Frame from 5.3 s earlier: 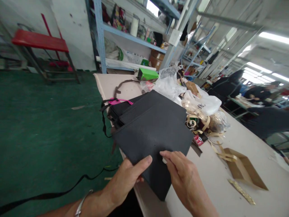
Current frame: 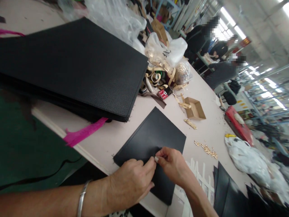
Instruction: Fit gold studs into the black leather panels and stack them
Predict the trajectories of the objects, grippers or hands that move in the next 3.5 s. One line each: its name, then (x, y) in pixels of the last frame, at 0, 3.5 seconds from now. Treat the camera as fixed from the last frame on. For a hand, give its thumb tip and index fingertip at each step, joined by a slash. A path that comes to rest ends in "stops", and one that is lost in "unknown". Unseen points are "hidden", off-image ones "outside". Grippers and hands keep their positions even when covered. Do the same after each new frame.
left hand: (153, 185)/(157, 165) (104, 188)/(134, 146)
right hand: (159, 158)/(156, 160) (109, 187)/(105, 194)

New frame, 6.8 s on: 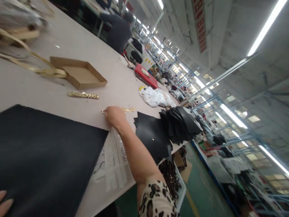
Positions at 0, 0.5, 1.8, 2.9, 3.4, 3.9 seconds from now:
black leather panel: outside outside hidden (144, 148) (151, 142) (154, 145)
small gold stud: hidden hidden outside (144, 145) (152, 141) (157, 146)

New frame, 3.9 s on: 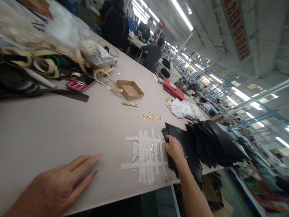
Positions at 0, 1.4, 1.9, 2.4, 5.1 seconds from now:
black leather panel: (184, 152) hidden hidden (137, 151) (137, 151)
black leather panel: hidden hidden hidden outside (41, 169)
right hand: (172, 144)/(169, 137) outside outside (24, 180)/(37, 178) unknown

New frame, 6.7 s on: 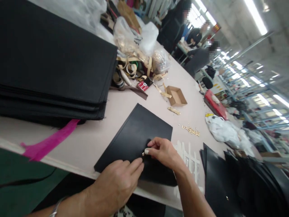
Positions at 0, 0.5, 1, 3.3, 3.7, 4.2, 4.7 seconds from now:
black leather panel: (140, 148) (193, 183) (249, 201) stops
black leather panel: (52, 57) (52, 57) (52, 57) (52, 57) (41, 63) (68, 96) (122, 152)
small gold stud: (143, 154) (167, 166) hidden hidden hidden hidden hidden
small gold stud: hidden hidden hidden (110, 140) (116, 143) (123, 145) (128, 147)
strip of gold studs: hidden hidden hidden (77, 168) (50, 158) (15, 145) (67, 172)
left hand: (132, 177)/(143, 167) (147, 194)/(161, 174) (144, 194)/(158, 153) (88, 158)/(104, 147) (47, 132)/(69, 133) (45, 127)/(45, 147) (94, 172)/(99, 161)
right hand: (149, 150)/(150, 147) (194, 163)/(191, 151) unknown

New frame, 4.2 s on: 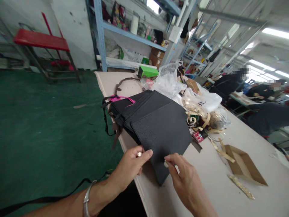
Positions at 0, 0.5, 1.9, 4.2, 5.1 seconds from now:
black leather panel: (162, 134) (186, 206) (186, 203) outside (205, 216)
small gold stud: (185, 195) (186, 201) (183, 199) hidden hidden
strip of gold studs: (139, 155) (151, 192) (148, 184) hidden hidden
left hand: (153, 151)/(145, 163) (169, 209)/(165, 198) (157, 176)/(163, 158) outside outside
right hand: (170, 162)/(165, 163) (186, 199)/(183, 199) (186, 199)/(181, 198) outside (250, 203)/(254, 207)

